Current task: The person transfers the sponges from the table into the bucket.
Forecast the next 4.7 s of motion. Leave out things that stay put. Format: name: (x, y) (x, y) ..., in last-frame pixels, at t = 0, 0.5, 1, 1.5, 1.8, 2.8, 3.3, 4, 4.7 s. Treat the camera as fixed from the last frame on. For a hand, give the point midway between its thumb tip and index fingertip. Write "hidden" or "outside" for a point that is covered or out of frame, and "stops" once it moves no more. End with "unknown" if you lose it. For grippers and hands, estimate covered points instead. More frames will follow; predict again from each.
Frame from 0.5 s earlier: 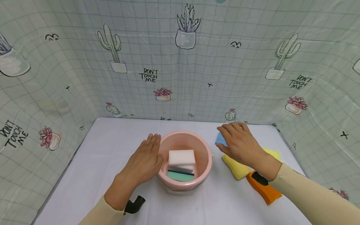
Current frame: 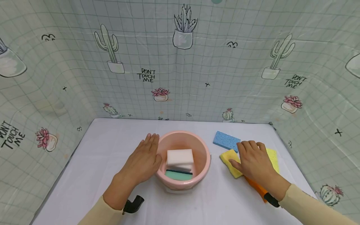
yellow wavy sponge: (233, 163) (234, 163) (232, 161) (228, 151) (225, 146) (218, 130) (207, 122) (191, 128) (184, 146)
right hand: (236, 152) (238, 167) (238, 165) (235, 154) (233, 147) (225, 131) (216, 124) (201, 129) (191, 145)

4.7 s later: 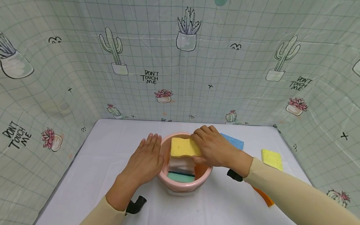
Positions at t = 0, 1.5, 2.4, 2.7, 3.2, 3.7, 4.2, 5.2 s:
yellow wavy sponge: (186, 148) (183, 157) stops
orange sponge: (264, 196) (264, 196) (264, 196) (264, 196) (264, 185) (262, 182) (254, 175) (223, 152)
right hand: (193, 147) (190, 150) (239, 150) (254, 171) (267, 188) (268, 184) (260, 173) (232, 149)

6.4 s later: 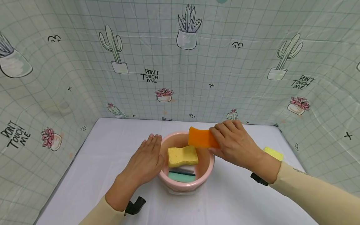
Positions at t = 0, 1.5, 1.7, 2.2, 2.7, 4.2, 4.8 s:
orange sponge: (204, 138) (182, 170) stops
right hand: (212, 140) (188, 167) (187, 169) (194, 166) (192, 169) (229, 128) (237, 139)

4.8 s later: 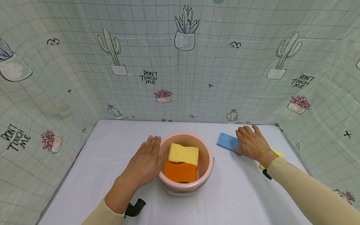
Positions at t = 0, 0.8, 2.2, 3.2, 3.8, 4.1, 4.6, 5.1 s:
blue sponge: (230, 143) (230, 142) (223, 131) (195, 138) (184, 155) stops
right hand: (237, 139) (234, 143) (230, 134) (204, 140) (189, 155) stops

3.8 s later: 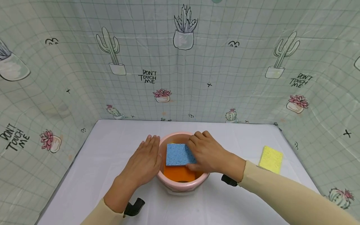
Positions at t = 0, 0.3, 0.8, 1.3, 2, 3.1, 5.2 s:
pale yellow flat sponge: (271, 160) (271, 160) (271, 160) (271, 160) (271, 160) (271, 160) (213, 127)
right hand: (188, 154) (186, 155) (187, 154) (188, 153) (210, 140) (269, 147) (223, 125)

